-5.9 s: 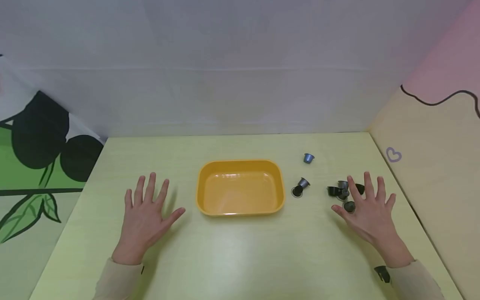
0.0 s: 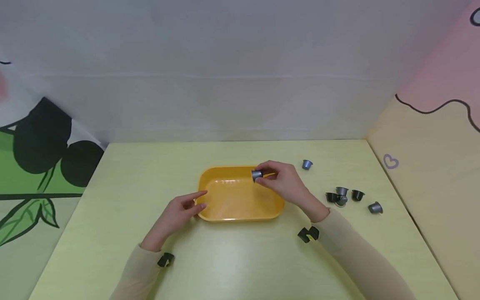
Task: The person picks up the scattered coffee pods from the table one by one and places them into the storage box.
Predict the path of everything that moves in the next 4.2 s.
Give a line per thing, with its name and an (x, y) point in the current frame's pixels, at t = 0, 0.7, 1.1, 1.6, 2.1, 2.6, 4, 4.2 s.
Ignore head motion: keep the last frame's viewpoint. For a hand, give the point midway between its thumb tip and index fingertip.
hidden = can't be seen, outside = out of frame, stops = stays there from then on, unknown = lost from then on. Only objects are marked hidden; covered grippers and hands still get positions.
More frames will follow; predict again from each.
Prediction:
silver-gray coffee pod: (257, 175) (232, 161) (222, 159) (218, 169) (217, 177) (218, 186) (221, 192) (221, 192)
right hand: (248, 176) (225, 162) (215, 159) (211, 169) (210, 178) (211, 186) (212, 168) (220, 161)

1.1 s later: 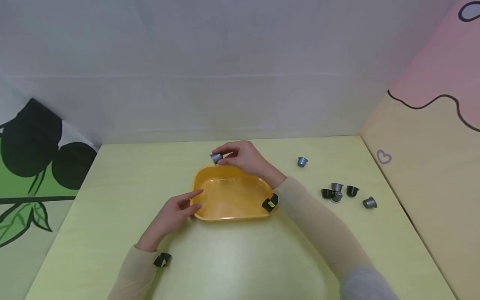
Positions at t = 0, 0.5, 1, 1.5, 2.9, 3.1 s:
silver-gray coffee pod: (217, 157) (213, 168) (212, 176) (214, 185) (217, 191) (217, 191)
right hand: (210, 158) (206, 168) (206, 177) (207, 185) (208, 168) (215, 160)

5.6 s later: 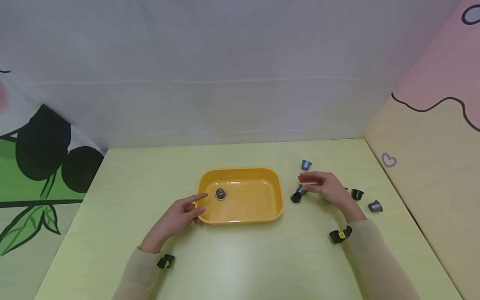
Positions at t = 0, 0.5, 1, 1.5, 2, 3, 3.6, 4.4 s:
silver-gray coffee pod: (301, 190) (304, 192) (308, 194) (306, 192) (306, 189) (299, 183) (285, 178) (254, 168)
right hand: (294, 182) (292, 190) (293, 191) (294, 191) (294, 187) (287, 182) (274, 177) (244, 168)

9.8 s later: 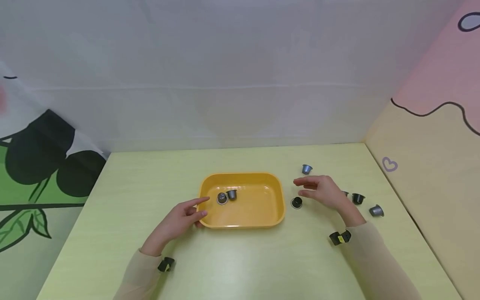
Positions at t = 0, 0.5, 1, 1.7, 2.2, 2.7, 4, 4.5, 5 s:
black coffee pod: (297, 203) (297, 203) (297, 202) (297, 203) (297, 203) (298, 200) (284, 185) (265, 179) (247, 177)
right hand: (289, 187) (289, 198) (289, 203) (290, 202) (290, 201) (291, 198) (277, 184) (258, 179) (241, 177)

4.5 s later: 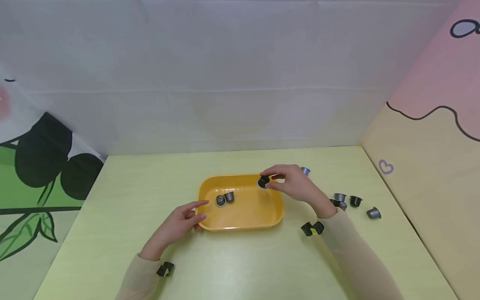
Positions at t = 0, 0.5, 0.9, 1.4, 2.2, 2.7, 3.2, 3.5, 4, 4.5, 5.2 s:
black coffee pod: (263, 182) (245, 180) (236, 176) (230, 172) (224, 192) (226, 201) (231, 215) stops
right hand: (257, 181) (239, 179) (230, 175) (224, 171) (218, 191) (219, 201) (219, 203) (218, 199) (220, 182) (240, 169) (293, 177)

